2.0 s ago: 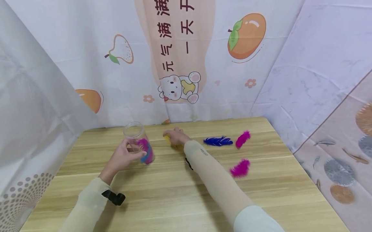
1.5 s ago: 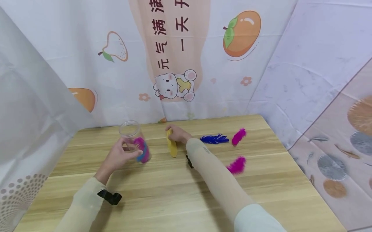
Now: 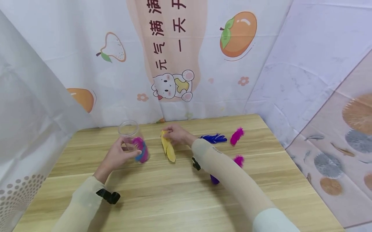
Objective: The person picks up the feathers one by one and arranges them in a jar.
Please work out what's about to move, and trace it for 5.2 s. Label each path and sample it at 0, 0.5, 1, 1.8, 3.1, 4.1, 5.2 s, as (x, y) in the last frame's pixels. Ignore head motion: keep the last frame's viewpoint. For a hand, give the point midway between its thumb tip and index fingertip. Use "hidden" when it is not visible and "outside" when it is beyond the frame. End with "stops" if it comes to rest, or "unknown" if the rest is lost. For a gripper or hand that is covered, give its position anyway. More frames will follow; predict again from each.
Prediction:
yellow feather: (168, 147) (169, 146) (166, 146) (163, 145) (163, 141) (137, 130) (132, 116)
right hand: (160, 134) (160, 135) (158, 134) (153, 132) (150, 129) (128, 113) (131, 96)

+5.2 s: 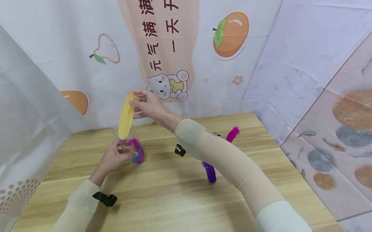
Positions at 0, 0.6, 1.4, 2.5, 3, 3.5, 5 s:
yellow feather: (126, 117) (122, 112) (121, 119) (122, 128) (133, 149) stops
right hand: (125, 97) (122, 94) (116, 105) (114, 114) (115, 115) (120, 113) (190, 152)

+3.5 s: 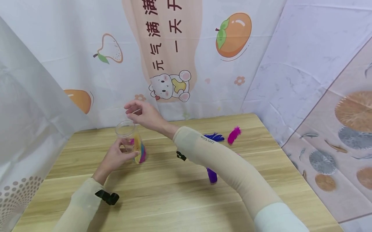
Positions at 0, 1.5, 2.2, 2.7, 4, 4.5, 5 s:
right hand: (122, 112) (191, 152) (203, 161) (206, 165) (208, 169) stops

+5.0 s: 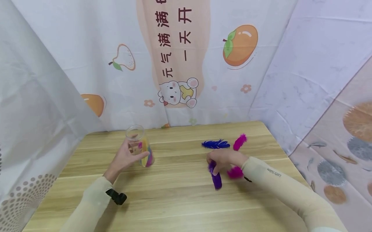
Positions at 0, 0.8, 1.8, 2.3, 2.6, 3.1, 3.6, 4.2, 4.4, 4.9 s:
purple feather: (216, 176) (215, 176) (211, 170) (205, 166) (204, 165) (202, 165) (195, 162) (185, 154) (183, 155) (176, 153)
right hand: (212, 172) (210, 172) (202, 168) (196, 164) (195, 164) (192, 164) (185, 161) (176, 153) (173, 153) (166, 150)

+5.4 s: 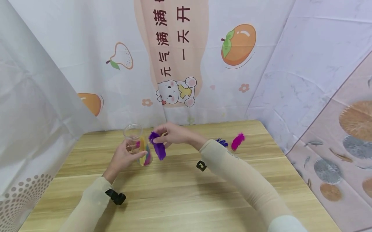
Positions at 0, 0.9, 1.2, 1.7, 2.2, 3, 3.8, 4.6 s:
purple feather: (158, 146) (136, 121) (132, 121) (132, 123) (133, 125) (138, 149) stops
right hand: (150, 142) (130, 114) (125, 114) (124, 117) (126, 119) (125, 120) (167, 115) (201, 137)

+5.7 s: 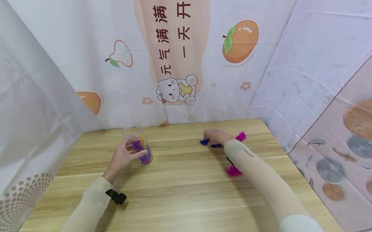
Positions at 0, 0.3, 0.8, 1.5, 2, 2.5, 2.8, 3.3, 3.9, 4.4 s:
dark blue feather: (212, 144) (213, 146) (213, 148) (213, 147) (213, 148) (210, 148) (202, 148) (196, 147) (187, 148) (178, 145)
right hand: (205, 144) (206, 146) (206, 145) (206, 146) (205, 145) (203, 144) (197, 142) (191, 141) (181, 139) (173, 138)

